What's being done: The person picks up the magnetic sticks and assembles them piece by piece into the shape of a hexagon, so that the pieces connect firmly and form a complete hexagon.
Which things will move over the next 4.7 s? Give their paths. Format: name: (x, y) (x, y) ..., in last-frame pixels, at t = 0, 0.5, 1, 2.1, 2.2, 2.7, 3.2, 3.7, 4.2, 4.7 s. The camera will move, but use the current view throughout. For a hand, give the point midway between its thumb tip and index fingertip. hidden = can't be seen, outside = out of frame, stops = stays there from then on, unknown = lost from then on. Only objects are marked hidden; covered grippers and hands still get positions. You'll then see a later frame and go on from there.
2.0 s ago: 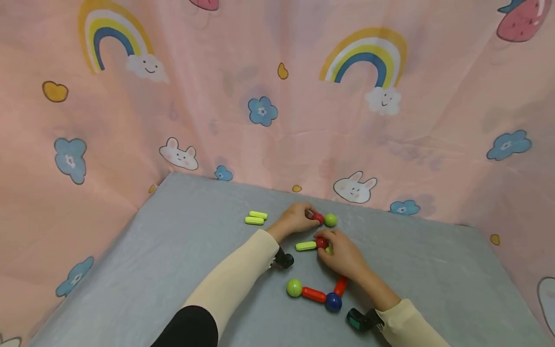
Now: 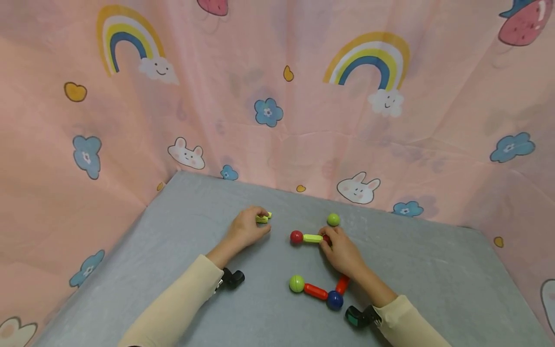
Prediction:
magnetic stick and ball assembly: (328, 273) (328, 274) (328, 274) (331, 283) (332, 283) (334, 286) (338, 287) stops
red magnetic ball: (297, 237) (300, 235) (302, 233) (311, 238) (313, 240) (322, 240) (330, 241) (332, 243) stops
lime magnetic stick: (259, 220) (260, 222) (276, 232) (298, 237) (300, 237) (307, 237) (314, 239) stops
left hand: (277, 221) (268, 222) (285, 232) (309, 236) (311, 237) (314, 230) (325, 219) (337, 216) (341, 218) (342, 220)
right hand: (328, 238) (332, 239) (333, 239) (327, 243) (326, 242) (327, 237) (335, 240) stops

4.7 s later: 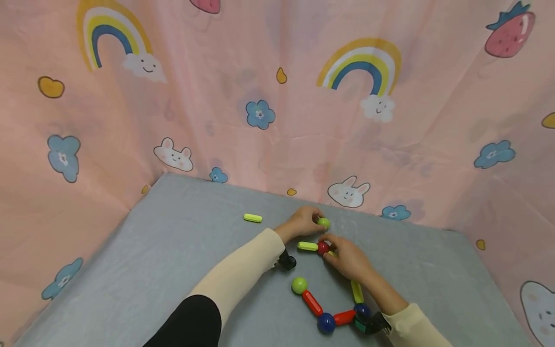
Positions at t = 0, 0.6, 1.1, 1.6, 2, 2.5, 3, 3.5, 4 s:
green magnetic ball: (323, 225) (301, 223) (286, 241) (287, 244) stops
lime magnetic stick: (252, 218) (252, 218) (252, 218) (252, 218) (252, 218) (254, 217) (254, 217) (258, 220) (264, 235)
left hand: (333, 223) (310, 223) (295, 241) (296, 245) (285, 232) (264, 213) (264, 217) (268, 221) (273, 238)
right hand: (329, 247) (327, 246) (325, 245) (323, 244) (324, 244) (324, 245) (311, 245) (306, 246) (305, 245)

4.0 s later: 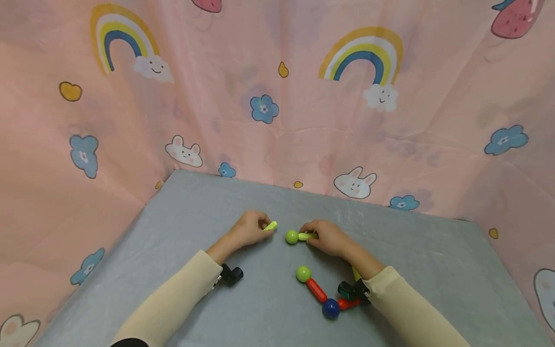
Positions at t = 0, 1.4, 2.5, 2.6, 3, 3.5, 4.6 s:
magnetic stick and ball assembly: (330, 276) (329, 275) (330, 275) (330, 275) (331, 275) (329, 273) (301, 258)
green magnetic ball: (291, 237) (291, 237) (297, 240) (297, 240) (298, 240) (298, 238) (299, 223)
lime magnetic stick: (271, 227) (292, 252) (300, 254) (300, 255) (301, 255) (299, 254) (287, 229)
left hand: (280, 229) (301, 251) (310, 260) (311, 261) (312, 268) (309, 267) (286, 235)
right hand: (311, 236) (311, 236) (316, 236) (317, 237) (317, 237) (329, 239) (329, 237)

